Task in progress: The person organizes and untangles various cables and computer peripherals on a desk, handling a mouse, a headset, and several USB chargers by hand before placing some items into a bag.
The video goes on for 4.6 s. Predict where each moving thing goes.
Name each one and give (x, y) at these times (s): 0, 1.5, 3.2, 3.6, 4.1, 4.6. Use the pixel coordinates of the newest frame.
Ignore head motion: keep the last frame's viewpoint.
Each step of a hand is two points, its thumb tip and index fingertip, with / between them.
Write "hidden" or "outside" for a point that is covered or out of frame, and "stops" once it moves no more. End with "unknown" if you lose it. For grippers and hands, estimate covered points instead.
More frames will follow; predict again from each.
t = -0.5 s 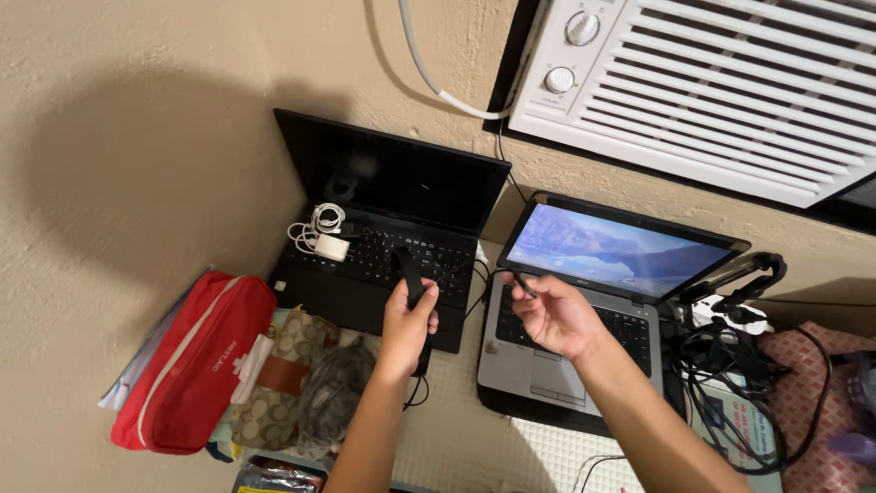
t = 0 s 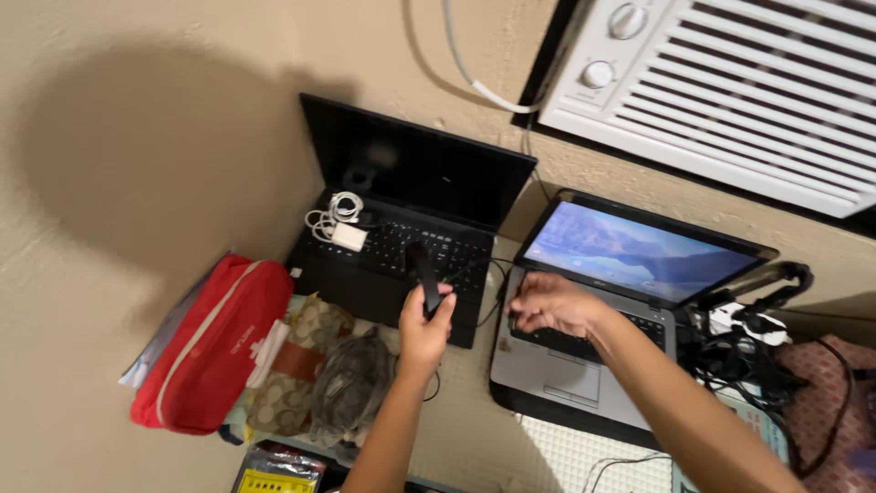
black wired headset with microphone: (424, 278) (444, 260) hidden outside (247, 129) (241, 207)
left hand: (453, 296)/(447, 290) (488, 320)/(486, 303) unknown
right hand: (518, 300)/(519, 293) (459, 308)/(463, 299) (472, 310)/(477, 255) (473, 397)/(465, 396) (532, 344)/(511, 310) (546, 321)/(545, 343)

